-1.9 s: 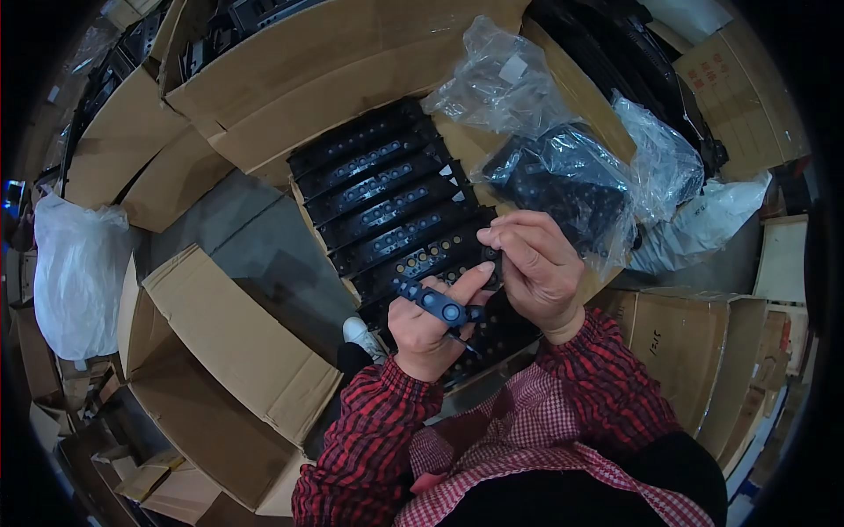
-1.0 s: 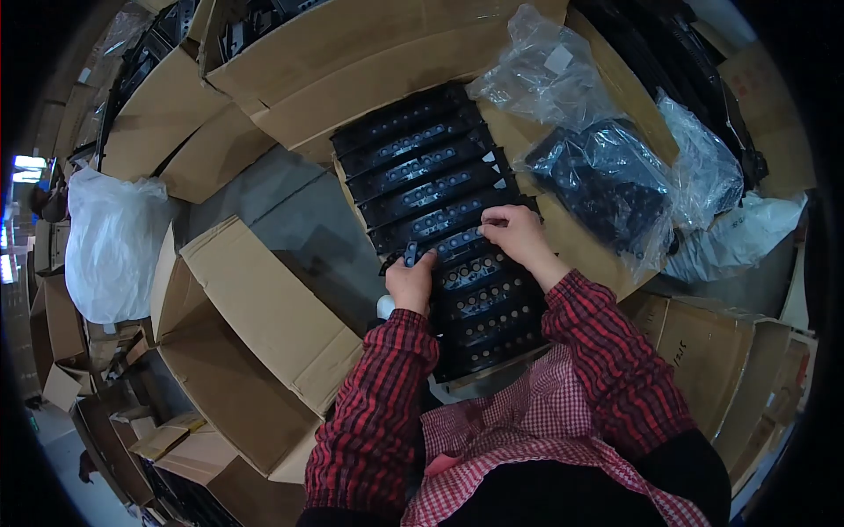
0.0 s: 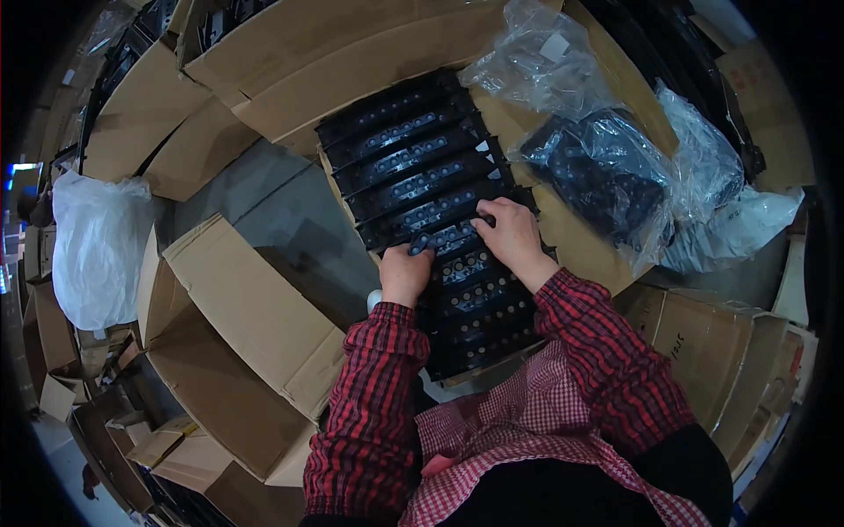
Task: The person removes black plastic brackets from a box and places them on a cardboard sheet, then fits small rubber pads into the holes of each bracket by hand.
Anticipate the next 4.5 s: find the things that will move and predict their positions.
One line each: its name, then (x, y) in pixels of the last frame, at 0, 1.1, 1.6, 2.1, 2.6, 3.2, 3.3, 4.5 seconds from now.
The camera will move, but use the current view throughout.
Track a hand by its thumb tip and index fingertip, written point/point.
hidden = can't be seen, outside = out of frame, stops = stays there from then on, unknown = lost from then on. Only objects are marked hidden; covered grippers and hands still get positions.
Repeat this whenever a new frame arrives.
black rubber pad strip: (418, 245) (378, 220) (429, 228) (483, 232) (542, 202) (535, 201) (535, 206) (504, 257)
left hand: (428, 249)/(420, 256) (404, 213)/(407, 210) (455, 233)/(449, 221) (504, 249)/(492, 219) (478, 226)/(476, 229) (494, 241)/(488, 244) (510, 254)/(502, 243) (478, 272)/(474, 279)
right hand: (480, 219)/(483, 212) (457, 270)/(431, 252) (481, 219)/(467, 195) (506, 203)/(497, 182) (556, 177)/(532, 179) (561, 197)/(528, 191) (563, 199)/(530, 190) (561, 216)/(541, 196)

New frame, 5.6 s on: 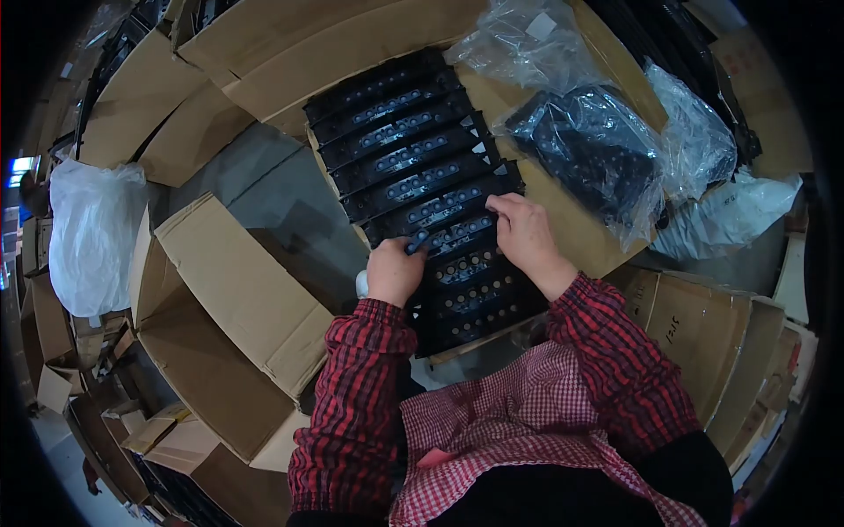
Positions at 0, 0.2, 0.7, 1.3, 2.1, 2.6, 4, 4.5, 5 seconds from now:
black rubber pad strip: (417, 242) (423, 247) (424, 243) (404, 228) (462, 222) (475, 214) (489, 234) (462, 266) (469, 264)
black rubber pad strip: hidden hidden hidden hidden hidden hidden (434, 294) (424, 273) (422, 245)
left hand: (421, 244)/(411, 245) (427, 251)/(420, 248) (426, 244)/(413, 247) (393, 193)/(420, 203) (428, 200)/(456, 198) (443, 209)/(455, 208) (450, 260)/(446, 257) (440, 277)/(425, 281) (437, 243)/(432, 255)
right hand: (503, 213)/(492, 203) (502, 234)/(482, 224) (487, 247)/(465, 235) (450, 241)/(435, 217) (480, 214)/(466, 200) (501, 205)/(493, 190) (548, 231)/(547, 224) (494, 256)/(492, 251) (505, 243)/(502, 234)

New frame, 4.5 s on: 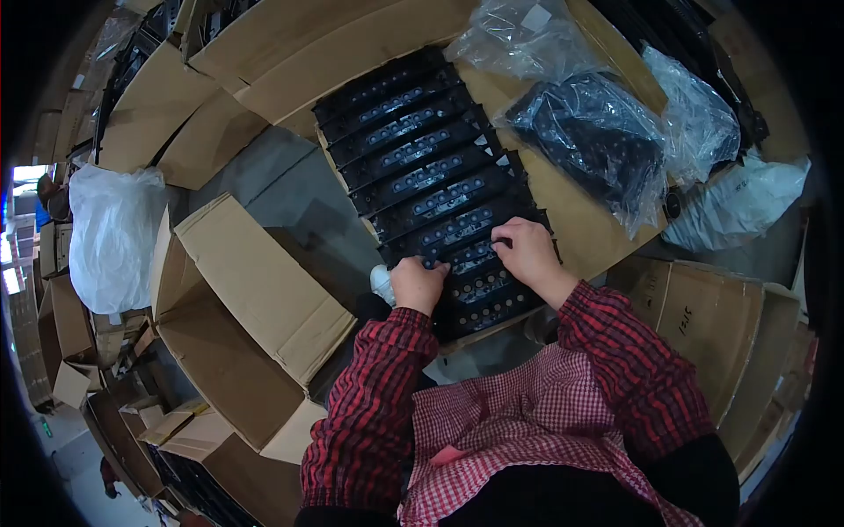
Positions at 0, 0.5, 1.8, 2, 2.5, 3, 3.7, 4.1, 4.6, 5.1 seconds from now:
black rubber pad strip: (430, 263) (427, 234) (507, 236) (512, 242) (506, 249) (488, 273) (479, 278) (482, 277) (483, 277) (492, 273)
black rubber pad strip: hidden hidden (454, 275) (461, 285) (450, 311) (431, 280) hidden hidden (452, 283) (405, 253)
left hand: (446, 266)/(431, 271) (438, 231)/(435, 243) (466, 234)/(501, 248) (476, 245)/(509, 259) (475, 268)/(493, 276) (470, 296)/(465, 290) (448, 290)/(440, 288) (440, 290)/(440, 289) (453, 289)/(453, 281) (416, 251)/(423, 244)
right hand: (497, 244)/(496, 240) (505, 230)/(502, 221) (505, 209)/(504, 199) (516, 220)/(514, 207) (524, 234)/(515, 214) (512, 268)/(509, 260) (506, 277)/(506, 270) (518, 269)/(517, 260) (525, 288)/(500, 273) (477, 321)/(455, 304)

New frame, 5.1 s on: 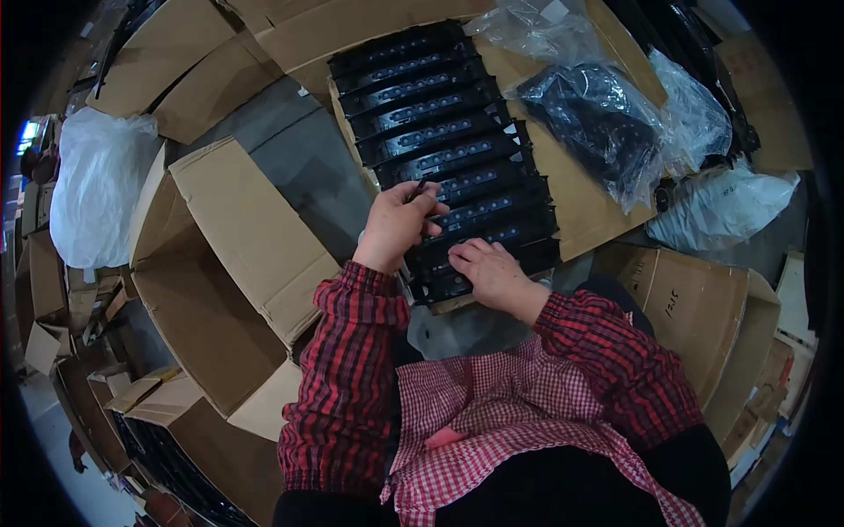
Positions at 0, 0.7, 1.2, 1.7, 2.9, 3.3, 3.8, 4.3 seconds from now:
black rubber pad strip: (488, 240) (487, 240) (478, 223) stops
black rubber pad strip: (418, 192) (412, 180) (428, 193) (430, 191) (486, 281) (488, 285) (491, 284) (480, 284)
left hand: (431, 189)/(435, 187) (427, 177)/(433, 175) (403, 141)/(445, 152) (423, 146)/(478, 133) (466, 290)/(451, 287) (460, 298)/(457, 288) (474, 300)/(472, 286) (454, 250)/(459, 236)
right hand: (477, 278)/(455, 260) (475, 282)/(453, 260) (487, 207)/(473, 186) (500, 184)/(483, 163) (510, 272)/(513, 264) (521, 270)/(519, 259) (523, 285)/(510, 270) (502, 281)/(503, 284)

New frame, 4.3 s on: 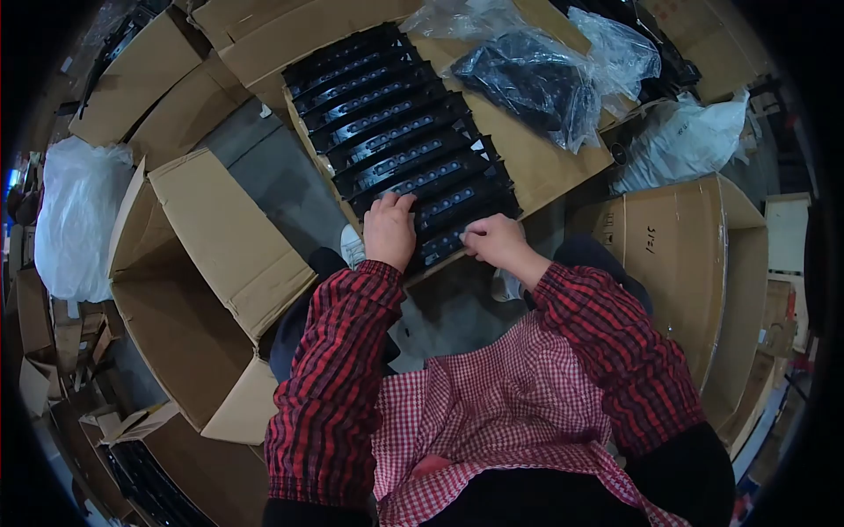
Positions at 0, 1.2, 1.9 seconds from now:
black rubber pad strip: (442, 245) (458, 213) (466, 217)
long black plastic bracket: (448, 242) (462, 228) (473, 228)
left hand: (409, 212)/(411, 198) (410, 234)/(418, 227) (430, 237)/(436, 223)
right hand: (463, 236)/(465, 242) (448, 231)/(461, 236) (471, 220)/(489, 227)

